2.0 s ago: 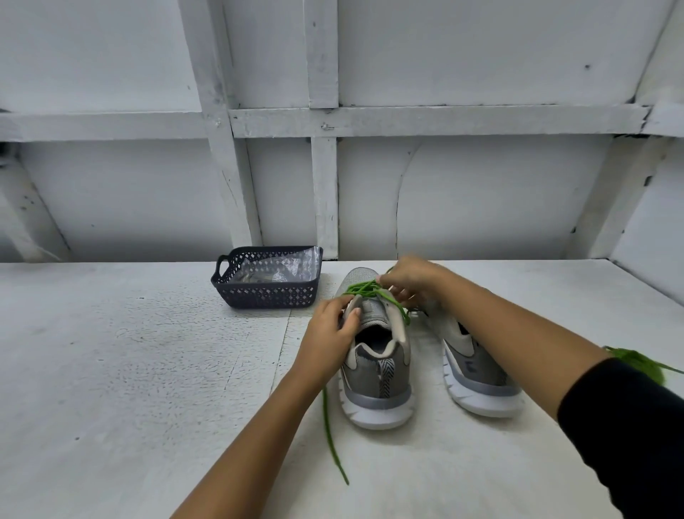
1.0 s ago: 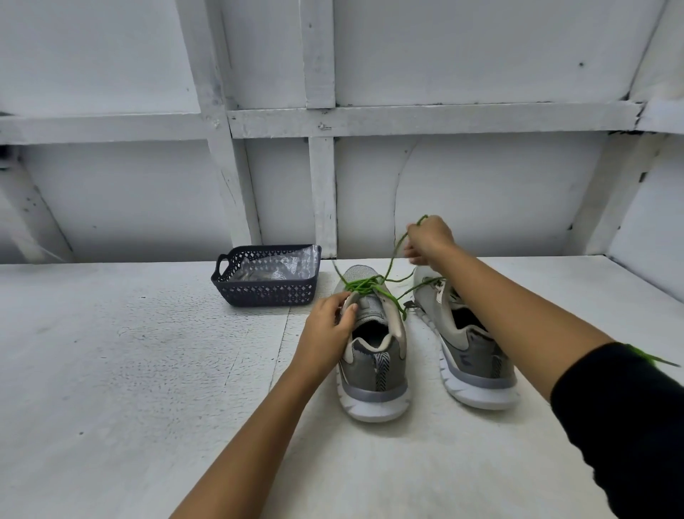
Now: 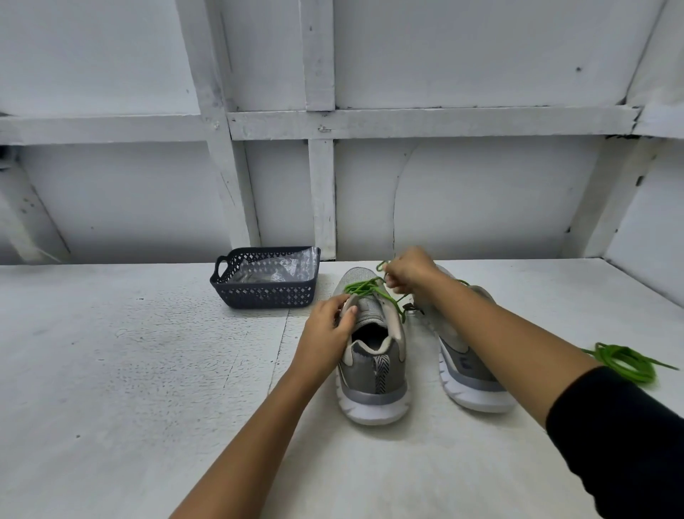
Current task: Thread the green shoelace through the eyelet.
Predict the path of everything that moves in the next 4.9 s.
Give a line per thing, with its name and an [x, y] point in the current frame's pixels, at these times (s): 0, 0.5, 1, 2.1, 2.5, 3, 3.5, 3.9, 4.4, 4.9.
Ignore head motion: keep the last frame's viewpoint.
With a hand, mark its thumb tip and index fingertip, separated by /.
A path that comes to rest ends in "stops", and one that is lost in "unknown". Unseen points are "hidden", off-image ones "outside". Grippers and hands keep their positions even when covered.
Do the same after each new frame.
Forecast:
left hand: [354, 305]/[358, 294] [344, 292]/[349, 292] [348, 281]/[351, 287] [343, 247]/[341, 264] [337, 257]/[339, 270] [342, 279]/[341, 289] [345, 274]/[343, 290] [299, 219]/[303, 224] [345, 280]/[347, 288] [350, 282]/[348, 293]
right hand: [385, 271]/[387, 276] [380, 293]/[400, 306] [382, 303]/[391, 296] stops

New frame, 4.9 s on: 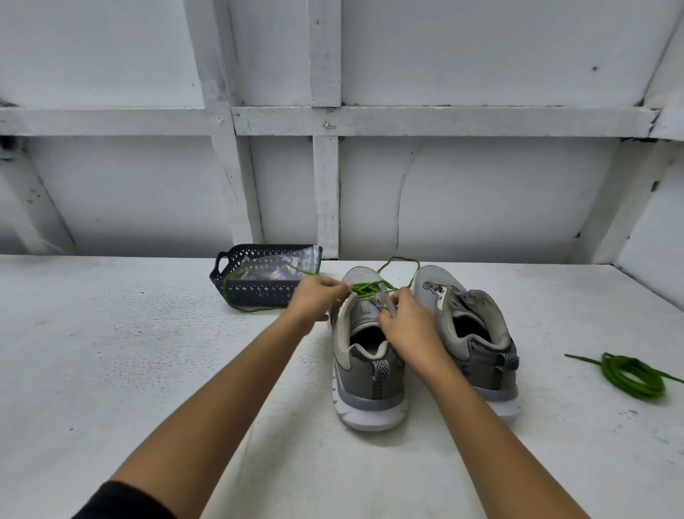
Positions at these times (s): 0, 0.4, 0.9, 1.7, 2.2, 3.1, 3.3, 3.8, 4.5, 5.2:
left hand: [351, 282]/[348, 293] [350, 290]/[348, 289] [300, 252]/[303, 255] [348, 269]/[343, 277] [357, 303]/[352, 285] [356, 305]/[351, 291] [356, 305]/[351, 290] [353, 305]/[352, 292] stops
right hand: [386, 307]/[391, 300] [386, 307]/[392, 299] [383, 274]/[388, 289] [381, 261]/[385, 269] [382, 279]/[378, 284] [372, 276]/[383, 290] [387, 286]/[389, 289] [397, 258]/[394, 264] [373, 282]/[385, 287] [382, 280]/[382, 286]

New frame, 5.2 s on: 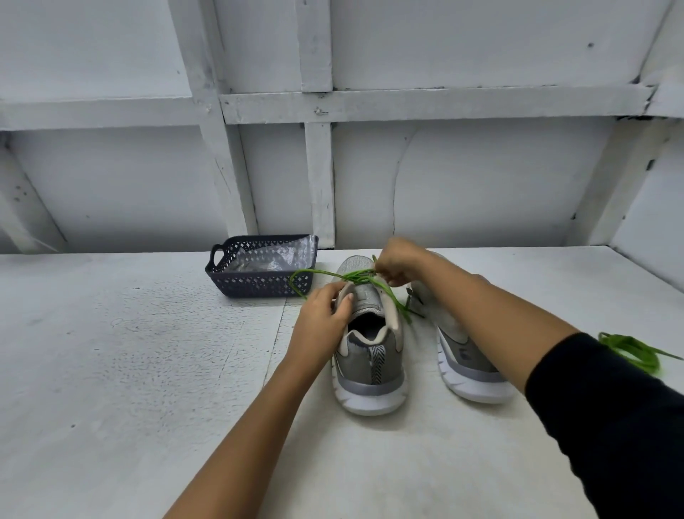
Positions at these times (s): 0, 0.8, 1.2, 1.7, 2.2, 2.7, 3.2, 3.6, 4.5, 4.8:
left hand: [349, 293]/[352, 285] [350, 294]/[352, 284] [350, 293]/[352, 284] [351, 293]/[352, 284] [351, 293]/[354, 286] [340, 282]/[343, 284] [343, 261]/[344, 265] [350, 247]/[343, 239] [336, 235]/[337, 253] [342, 272]/[338, 290]
right hand: [379, 268]/[380, 273] [407, 208]/[403, 214] [388, 273]/[387, 277] [381, 275]/[386, 279] [376, 243]/[390, 261] [375, 282]/[388, 277] [382, 289]/[387, 297] [383, 288]/[387, 295] [379, 280]/[385, 308] [379, 279]/[382, 302]

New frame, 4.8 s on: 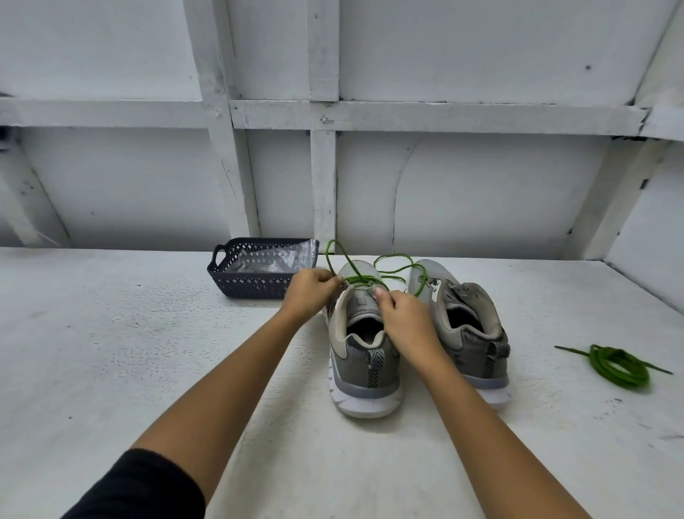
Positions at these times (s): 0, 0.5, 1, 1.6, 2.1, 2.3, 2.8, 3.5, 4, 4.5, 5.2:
green shoelace: [362, 278] [363, 280] [351, 279] [351, 279] [353, 279] [350, 279] [355, 279] [342, 283] [343, 283] [344, 281] [358, 278]
left hand: [341, 276]/[338, 293] [352, 276]/[350, 284] [326, 221]/[330, 234] [294, 217]/[298, 224] [336, 268]/[336, 271] [293, 228]/[296, 228] [339, 274]/[347, 300] [354, 282]/[355, 289] [354, 283]/[354, 286] [355, 283]/[355, 289] [353, 283]/[359, 288]
right hand: [378, 284]/[380, 306] [378, 284]/[380, 302] [378, 285]/[382, 314] [378, 286]/[380, 313] [378, 285]/[378, 313] [378, 285]/[381, 313] [386, 267]/[388, 282] [380, 275]/[381, 284] [377, 279]/[378, 284] [387, 260]/[383, 268] [387, 218]/[386, 234]

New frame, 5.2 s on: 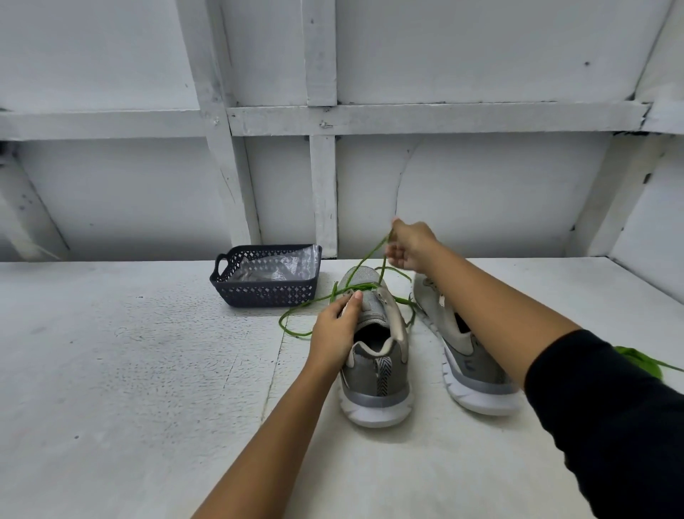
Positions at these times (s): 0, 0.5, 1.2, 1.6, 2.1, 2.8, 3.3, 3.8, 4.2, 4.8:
green shoelace: [362, 284] [370, 281] [373, 283] [367, 284] [368, 284] [378, 283] [373, 281] [374, 280] [378, 271] [378, 281]
left hand: [358, 290]/[365, 294] [360, 290]/[368, 297] [359, 290]/[365, 296] [359, 291]/[365, 298] [359, 292]/[365, 296] [360, 290]/[362, 296] [360, 290]/[365, 297] [343, 279]/[340, 293] [344, 231]/[342, 242] [342, 283]/[337, 294]
right hand: [390, 222]/[389, 238] [410, 204]/[400, 219] [415, 212]/[413, 217] [384, 275]/[384, 279] [382, 281]/[387, 285] [404, 244]/[401, 253] [400, 277]/[394, 287] [372, 284]/[381, 285] [384, 285]/[384, 293] [383, 282]/[382, 296]

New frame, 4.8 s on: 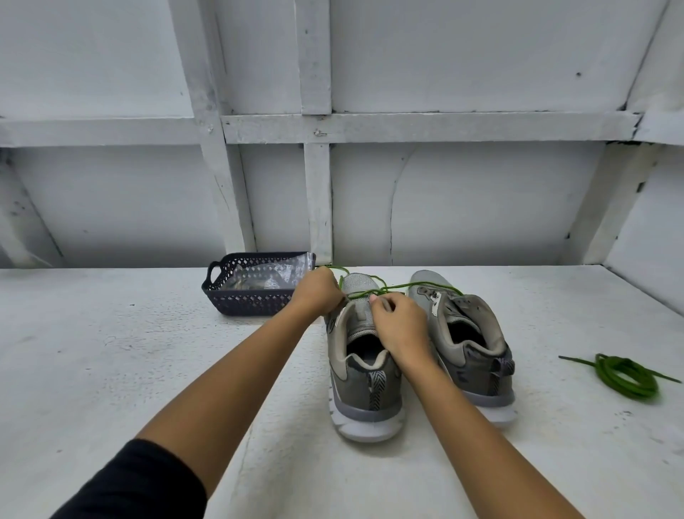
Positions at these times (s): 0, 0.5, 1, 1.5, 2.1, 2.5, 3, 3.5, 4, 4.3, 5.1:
green shoelace: [372, 290] [368, 291] [371, 288] [356, 293] [370, 291] [360, 291] [362, 290] [365, 275] [366, 270] [363, 268] [370, 235]
left hand: [336, 291]/[331, 302] [342, 254]/[344, 260] [349, 288]/[337, 307] [333, 207]/[338, 224] [336, 296]/[332, 303] [333, 237]/[340, 269] [336, 266]/[342, 258] [344, 290]/[342, 300] [347, 286]/[340, 306] [336, 270]/[336, 288] [371, 238]/[371, 254]
right hand: [376, 292]/[375, 305] [378, 292]/[377, 307] [376, 293]/[377, 310] [379, 292]/[377, 305] [378, 293]/[378, 308] [378, 293]/[375, 306] [378, 294]/[377, 308] [377, 293]/[376, 307] [377, 293]/[376, 309] [378, 293]/[376, 306] [369, 212]/[361, 217]

